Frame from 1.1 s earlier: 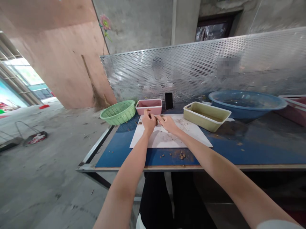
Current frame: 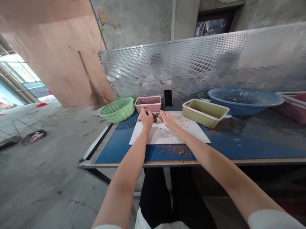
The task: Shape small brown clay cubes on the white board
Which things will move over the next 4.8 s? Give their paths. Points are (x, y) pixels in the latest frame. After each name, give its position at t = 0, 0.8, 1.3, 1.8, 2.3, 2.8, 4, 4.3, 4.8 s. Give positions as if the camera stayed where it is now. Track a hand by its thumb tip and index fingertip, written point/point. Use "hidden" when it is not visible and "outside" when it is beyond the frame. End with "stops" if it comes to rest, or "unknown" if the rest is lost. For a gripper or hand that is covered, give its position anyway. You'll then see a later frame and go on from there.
right hand: (158, 109)/(162, 118) (166, 103)/(165, 114) (162, 106)/(165, 113) (161, 108)/(161, 110) (163, 108)/(164, 108) (166, 103)/(164, 112) (163, 104)/(163, 109) (164, 104)/(166, 113) (161, 108)/(165, 112)

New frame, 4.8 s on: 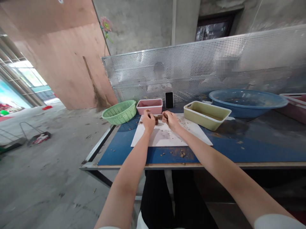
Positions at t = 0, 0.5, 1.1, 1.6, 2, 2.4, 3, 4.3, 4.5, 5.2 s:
right hand: (163, 111)/(166, 114) (164, 110)/(167, 111) (168, 105)/(170, 114) (169, 104)/(169, 111) (168, 106)/(171, 113) (167, 108)/(167, 109) (171, 103)/(173, 114) (165, 109)/(169, 113) (166, 111)/(166, 110) (165, 110)/(169, 109)

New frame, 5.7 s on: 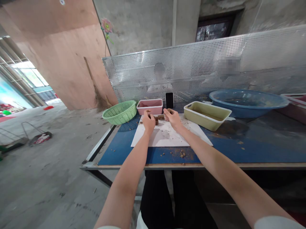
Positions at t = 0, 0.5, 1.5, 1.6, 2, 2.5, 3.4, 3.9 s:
irregular brown clay scrap: (149, 115) (149, 115) (148, 115) (148, 115) (149, 115) (149, 115) (142, 115) (138, 118)
left hand: (150, 115)/(150, 111) (150, 115)/(151, 111) (150, 115)/(151, 111) (150, 115)/(151, 111) (150, 115)/(151, 111) (150, 115)/(151, 111) (144, 116)/(144, 112) (137, 117)/(138, 116)
right hand: (164, 109)/(168, 115) (165, 111)/(166, 114) (160, 111)/(166, 115) (161, 111)/(165, 115) (160, 112)/(164, 113) (158, 113)/(164, 118) (164, 110)/(170, 116) (164, 110)/(169, 118)

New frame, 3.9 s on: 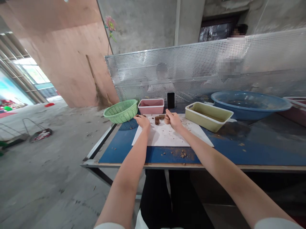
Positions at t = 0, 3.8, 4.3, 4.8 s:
brown clay cube: (157, 120) (164, 116) (163, 116) (161, 115)
irregular brown clay scrap: (140, 117) (145, 122) stops
left hand: (139, 116)/(139, 114) (166, 117)/(169, 115) (165, 116)/(165, 114) (163, 115)/(164, 111)
right hand: (166, 109)/(170, 118) (170, 109)/(168, 111) (166, 110)/(166, 114) (162, 113)/(166, 118)

